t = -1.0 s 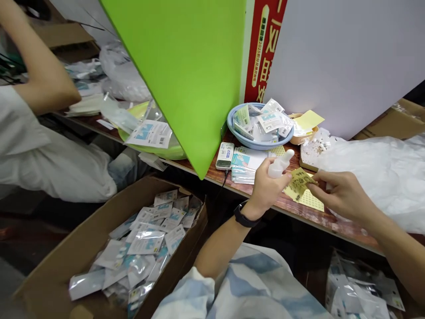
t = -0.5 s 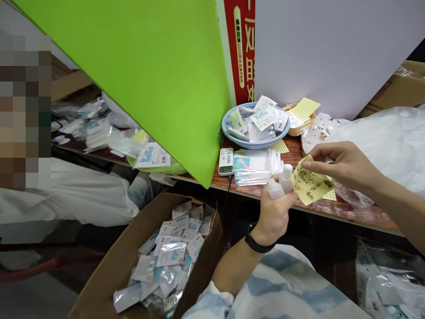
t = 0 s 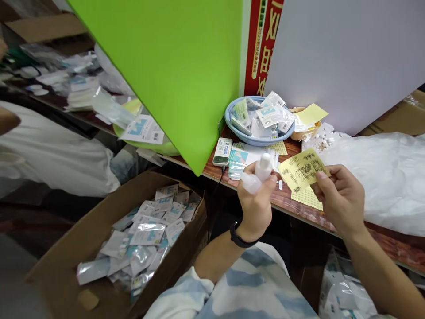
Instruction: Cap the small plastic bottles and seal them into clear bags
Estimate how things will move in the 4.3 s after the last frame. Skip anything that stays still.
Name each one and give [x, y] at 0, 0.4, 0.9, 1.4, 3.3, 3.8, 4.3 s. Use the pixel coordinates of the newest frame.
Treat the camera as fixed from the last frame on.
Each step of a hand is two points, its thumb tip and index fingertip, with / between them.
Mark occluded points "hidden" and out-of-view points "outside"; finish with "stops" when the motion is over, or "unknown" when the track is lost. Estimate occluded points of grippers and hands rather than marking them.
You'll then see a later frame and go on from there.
pair of small white plastic bottles: [257, 175] [263, 169] [259, 173] [257, 171] [244, 206] [242, 202] hidden
yellow paper note with black scribbles: [303, 169] [297, 174] [296, 183] [293, 182] [272, 180] [276, 184] [271, 186]
left hand: [277, 174]/[268, 167] [277, 175]/[271, 165] [277, 178]/[268, 166] [272, 177]/[265, 164] [262, 206]/[255, 191] [259, 201]/[254, 188] unknown
right hand: [315, 170]/[318, 178] [307, 185]/[307, 193] [300, 199]/[299, 206] [300, 198]/[299, 202] [283, 178]/[284, 191] [287, 179]/[291, 194] [280, 182]/[274, 186]

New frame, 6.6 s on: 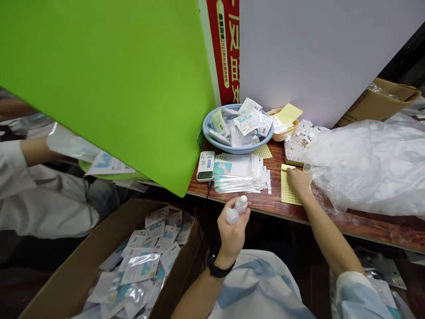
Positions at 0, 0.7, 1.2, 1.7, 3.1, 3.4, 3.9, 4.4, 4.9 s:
pair of small white plastic bottles: [236, 210] [244, 205] [258, 217] [264, 218] [272, 184] [282, 179] [280, 179] [281, 179] [282, 175]
left hand: [249, 207]/[244, 201] [249, 212]/[250, 202] [254, 222]/[261, 220] [259, 226]/[263, 226] [278, 187]/[278, 185] [285, 184]/[283, 181] [284, 183]/[282, 181] [288, 182]/[285, 183] [275, 162]/[284, 173]
right hand: [289, 171]/[288, 172] [280, 187]/[277, 185] [262, 217]/[255, 224] [265, 219]/[266, 217] [287, 203]/[284, 200] [292, 189]/[289, 186] [291, 187]/[288, 187] [292, 186]/[291, 189] [290, 183]/[286, 183]

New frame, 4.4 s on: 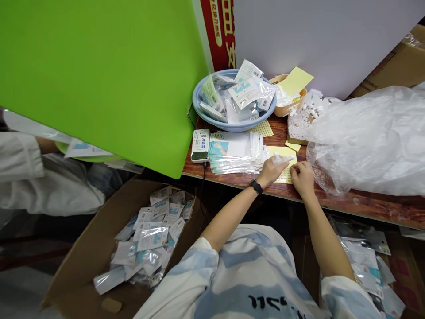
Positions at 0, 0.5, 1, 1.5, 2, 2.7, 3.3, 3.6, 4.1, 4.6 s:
pair of small white plastic bottles: [281, 159] [282, 155] [282, 158] [279, 158] [280, 161] [268, 163] [282, 174] [294, 177] [262, 167] [272, 173]
clear bag with teal and white printed card: hidden hidden hidden hidden hidden hidden hidden [230, 152] [230, 155] [245, 159]
left hand: [289, 163]/[285, 164] [275, 140]/[285, 154] [271, 146]/[286, 155] [267, 148]/[283, 155] [266, 150]/[283, 159] [282, 171]/[280, 164] [278, 184]/[277, 159] [251, 170]/[245, 151] [233, 161]/[239, 156] [266, 188]/[270, 173]
right hand: [292, 167]/[291, 170] [291, 164]/[286, 164] [287, 165]/[282, 164] [281, 174]/[277, 164] [278, 180]/[282, 159] [288, 181]/[289, 170] [290, 181]/[289, 173] [302, 176]/[303, 170] [262, 164]/[267, 162] [275, 170]/[274, 167]

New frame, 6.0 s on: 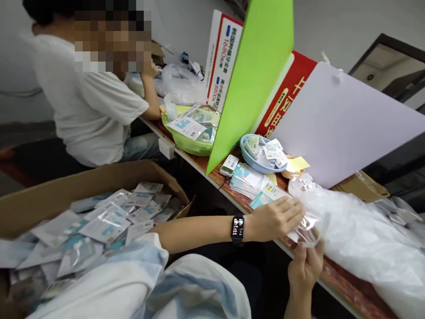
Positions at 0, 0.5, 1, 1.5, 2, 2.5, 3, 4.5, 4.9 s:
clear bag with teal and white printed card: [282, 209] [273, 196] [265, 190] [265, 199] [270, 179] [265, 200] [263, 201] [279, 216] [274, 222]
left hand: [295, 222]/[304, 213] [286, 209]/[289, 200] [279, 199]/[284, 193] [278, 189]/[275, 186] [270, 185]/[275, 176] [274, 175]/[274, 182] [266, 174]/[264, 184] [274, 209]/[270, 213] [268, 217]/[260, 215]

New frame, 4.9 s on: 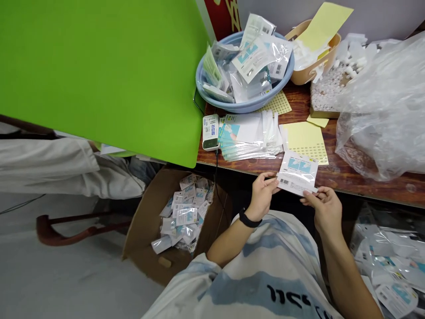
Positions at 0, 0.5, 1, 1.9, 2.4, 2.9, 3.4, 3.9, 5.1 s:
clear bag with teal and white printed card: [297, 173] [300, 181] [300, 179] [301, 176] [298, 175] [302, 180] [294, 183] [287, 217] [269, 302]
left hand: [283, 178]/[273, 176] [282, 172]/[281, 174] [300, 195]/[299, 200] [297, 189]/[298, 198] [296, 190]/[297, 197] [293, 190]/[297, 200] [285, 191]/[287, 191] [276, 204]/[277, 200] [257, 290]/[259, 242]
right hand: [304, 191]/[313, 191] [302, 196]/[300, 193] [299, 194]/[297, 194] [302, 191]/[303, 197] [301, 193]/[303, 197] [302, 199]/[307, 205] [298, 207]/[295, 205] [304, 208]/[292, 196] [287, 295]/[287, 271]

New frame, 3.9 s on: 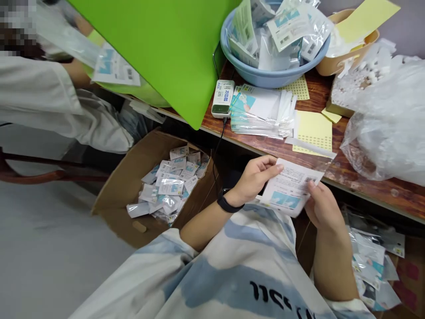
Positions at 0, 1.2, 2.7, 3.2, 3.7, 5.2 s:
clear bag with teal and white printed card: [291, 186] [250, 266] [239, 277] [250, 281] [261, 306] outside
left hand: [288, 166]/[285, 168] [243, 252]/[249, 215] [254, 269]/[255, 266] [256, 277]/[255, 271] [275, 305]/[272, 296] outside
right hand: [309, 180]/[295, 173] [270, 261]/[272, 242] [260, 274]/[264, 241] [261, 287]/[258, 270] [266, 311]/[268, 293] outside

